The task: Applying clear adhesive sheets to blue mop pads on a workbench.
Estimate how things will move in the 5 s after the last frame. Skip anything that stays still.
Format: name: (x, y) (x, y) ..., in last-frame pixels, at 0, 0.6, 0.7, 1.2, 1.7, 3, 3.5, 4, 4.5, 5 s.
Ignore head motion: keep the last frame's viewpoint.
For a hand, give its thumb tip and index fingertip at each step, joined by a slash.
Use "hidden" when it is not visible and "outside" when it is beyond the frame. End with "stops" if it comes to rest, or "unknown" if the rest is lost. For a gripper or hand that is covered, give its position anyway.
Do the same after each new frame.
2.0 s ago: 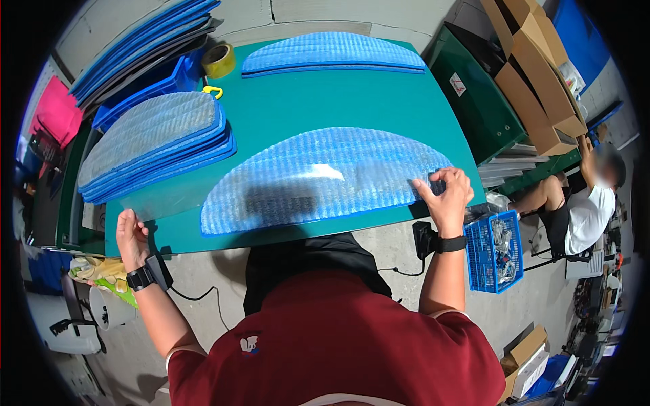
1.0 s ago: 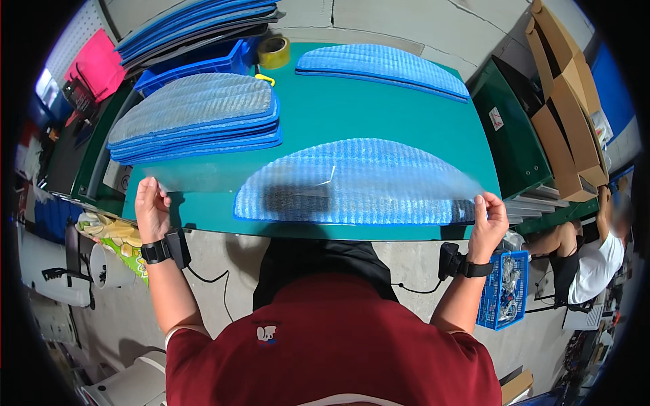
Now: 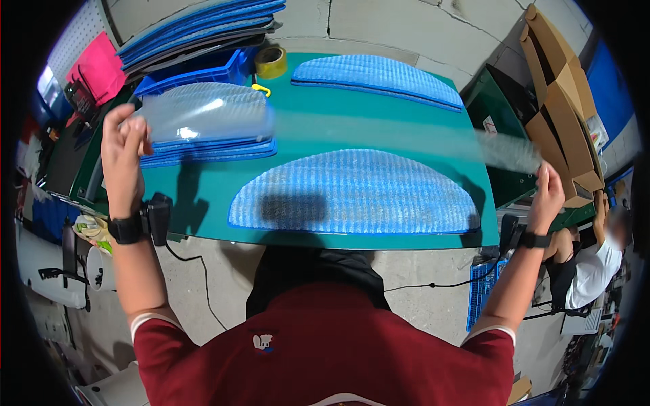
clear adhesive tape strip: (350, 132) (407, 66) (406, 69) (388, 83) (382, 86) (380, 77) stops
left hand: (140, 119)/(137, 112) (277, 39)/(277, 39) (286, 45)/(283, 45) (288, 73)/(283, 72) (285, 86)/(281, 83) (236, 217)/(226, 191) (254, 227)/(235, 194) (254, 230)/(234, 193) (326, 237)/(328, 198) (326, 237)/(330, 199)
right hand: (544, 168)/(541, 164) (515, 116)/(518, 115) (511, 115)/(513, 112) (487, 106)/(482, 105) (477, 112)/(472, 110) (480, 215)/(482, 209) (473, 214)/(480, 210) (473, 216)/(481, 216) (473, 216)/(485, 227) (475, 215)/(485, 229)

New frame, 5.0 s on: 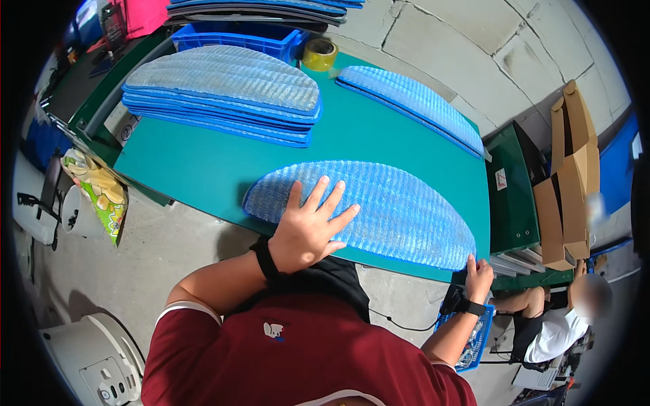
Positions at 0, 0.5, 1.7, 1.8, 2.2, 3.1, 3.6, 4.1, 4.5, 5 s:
blue striped mop pad: (368, 208) (366, 208) (393, 110) (398, 111) (355, 89) (234, 175) (229, 123) (230, 82) (228, 61) (230, 77)
left hand: (340, 246)/(358, 210) (338, 245)/(355, 210) (318, 211)/(313, 176) (304, 201)/(305, 185) (264, 172)/(276, 160) (215, 181)/(235, 160) (139, 141)/(128, 110) (126, 66)/(147, 40) (146, 67)/(165, 44) (165, 84)/(187, 53)
right hand: (471, 257)/(476, 271) (467, 243)/(473, 260) unknown

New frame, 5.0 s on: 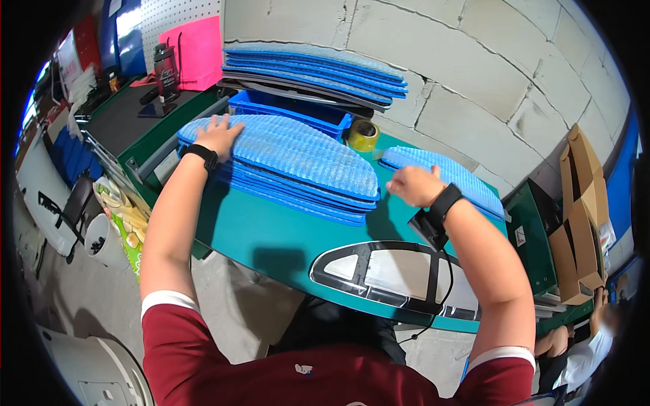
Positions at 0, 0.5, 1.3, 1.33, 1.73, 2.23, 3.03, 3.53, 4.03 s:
gray-blue mop pad: (317, 55) (317, 55) (309, 54) (309, 54) (310, 48) (343, 25) (495, 308) (505, 307) (514, 301)
left hand: (226, 149)/(247, 123) (309, 155)/(308, 137) stops
right hand: (391, 185)/(398, 192) (412, 83)/(413, 78) (395, 69)/(404, 61) (394, 69)/(404, 60) (384, 38)/(387, 32) unknown

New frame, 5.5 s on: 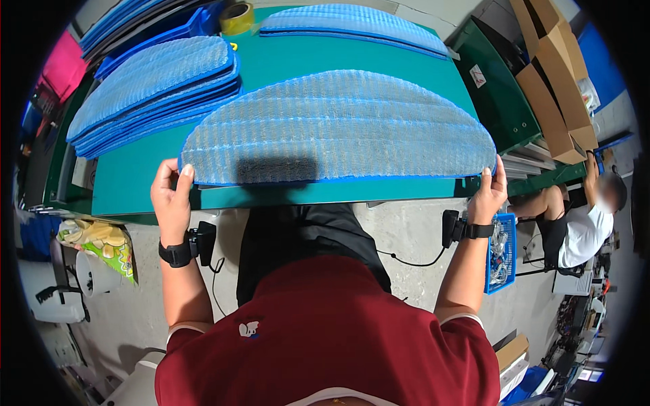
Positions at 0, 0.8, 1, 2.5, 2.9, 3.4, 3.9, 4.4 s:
gray-blue mop pad: (340, 130) (348, 134) (351, 140) (333, 143) stops
left hand: (190, 167)/(189, 165) (192, 165)/(190, 164) (192, 166)/(191, 166) (203, 180)/(194, 162) (173, 174)/(166, 152) (285, 177)/(279, 131) (292, 190)/(278, 141) (292, 187)/(274, 151)

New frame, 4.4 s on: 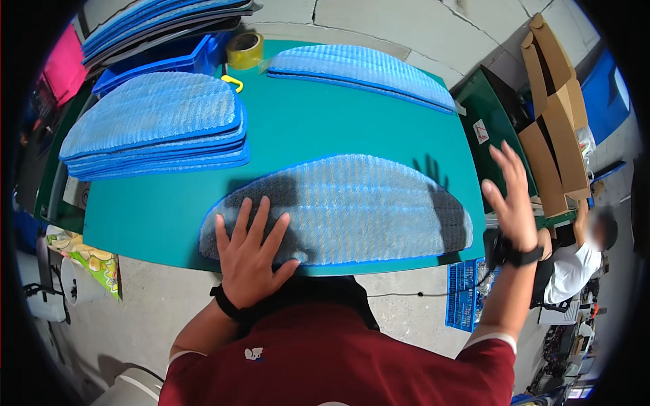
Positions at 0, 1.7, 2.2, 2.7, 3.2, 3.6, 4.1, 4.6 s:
clear adhesive tape strip: (366, 71) outside (497, 74) (538, 128) (361, 179) (347, 208) (341, 225) (335, 228)
left hand: (298, 259)/(281, 219) (303, 260)/(289, 219) (425, 270)/(415, 201) (302, 194)/(309, 160) (168, 206)/(168, 196) (168, 208)/(178, 211) (186, 222)/(191, 229) (195, 230)/(196, 230)

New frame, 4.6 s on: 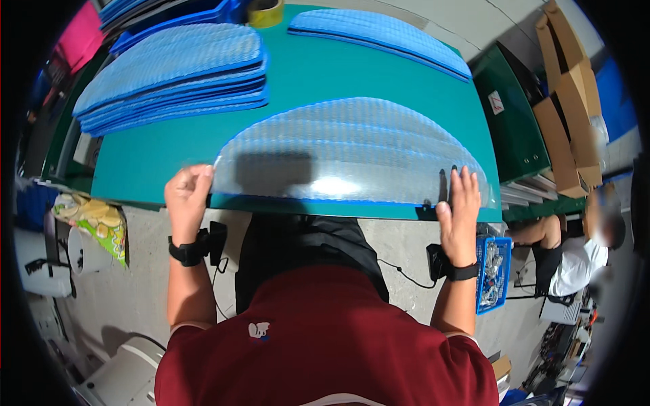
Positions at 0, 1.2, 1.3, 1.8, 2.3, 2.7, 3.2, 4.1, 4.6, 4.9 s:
clear adhesive tape strip: (350, 180) (350, 181) (358, 181) (380, 180) (382, 184) (355, 183) (349, 180) (373, 116) (379, 134) (384, 142)
left hand: (208, 171)/(209, 171) (209, 170)/(204, 160) (208, 172)/(203, 160) (199, 168)/(195, 158) (195, 170)/(191, 159) (206, 172)/(202, 161) (215, 171)/(209, 159) (217, 134)/(209, 117) (231, 139)/(224, 120) (227, 142)/(220, 122)
right hand: (441, 203)/(456, 174) (232, 228)/(229, 172) (248, 225)/(250, 170) (456, 193)/(481, 178) (460, 194)/(482, 180) (485, 190)/(495, 183) (557, 149)/(556, 145) (535, 134)/(536, 127) (506, 158)/(506, 159) (497, 161)/(499, 164)

